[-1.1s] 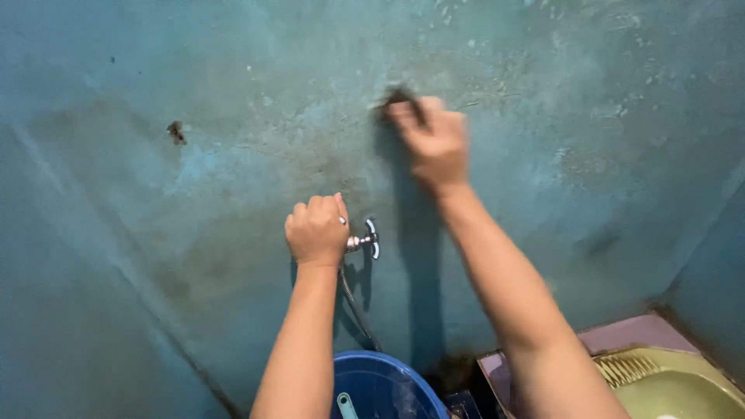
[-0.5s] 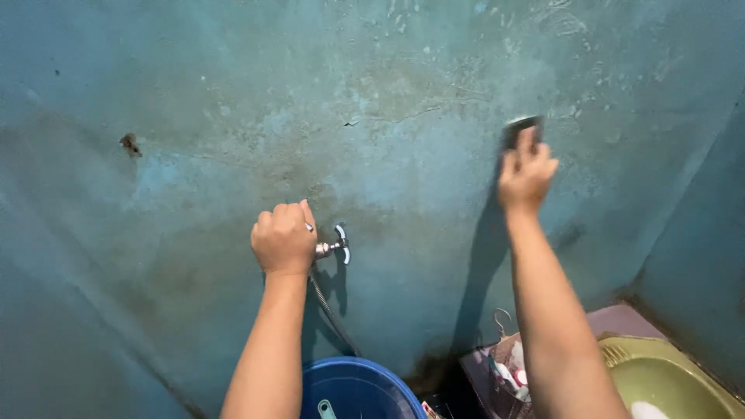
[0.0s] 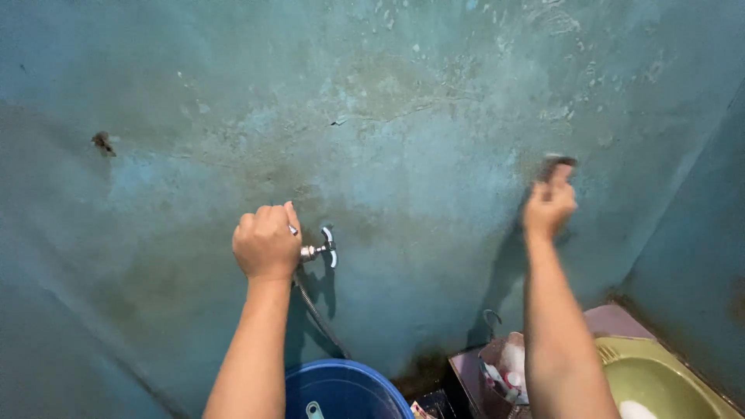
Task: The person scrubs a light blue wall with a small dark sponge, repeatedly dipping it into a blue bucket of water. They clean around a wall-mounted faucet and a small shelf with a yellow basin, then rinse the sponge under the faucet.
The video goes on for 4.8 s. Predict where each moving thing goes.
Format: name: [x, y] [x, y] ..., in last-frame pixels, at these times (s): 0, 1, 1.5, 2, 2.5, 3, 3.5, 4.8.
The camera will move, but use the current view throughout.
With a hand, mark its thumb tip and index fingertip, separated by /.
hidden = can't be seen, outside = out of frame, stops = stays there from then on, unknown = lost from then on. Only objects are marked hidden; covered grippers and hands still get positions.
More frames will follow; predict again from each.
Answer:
small dark scrub brush: [558, 170] [539, 233] [502, 243] [472, 226] [407, 276] [351, 303] [316, 312] outside
left hand: [284, 208]/[279, 229] [278, 209]/[277, 231] [279, 206]/[275, 227] [281, 204]/[277, 224] [301, 217]/[276, 223] outside outside outside
right hand: [543, 185]/[564, 165] [526, 244]/[546, 229] [490, 253]/[508, 240] [457, 236]/[474, 221] [419, 287]/[403, 276] [370, 317]/[347, 303] [329, 317]/[306, 315] outside

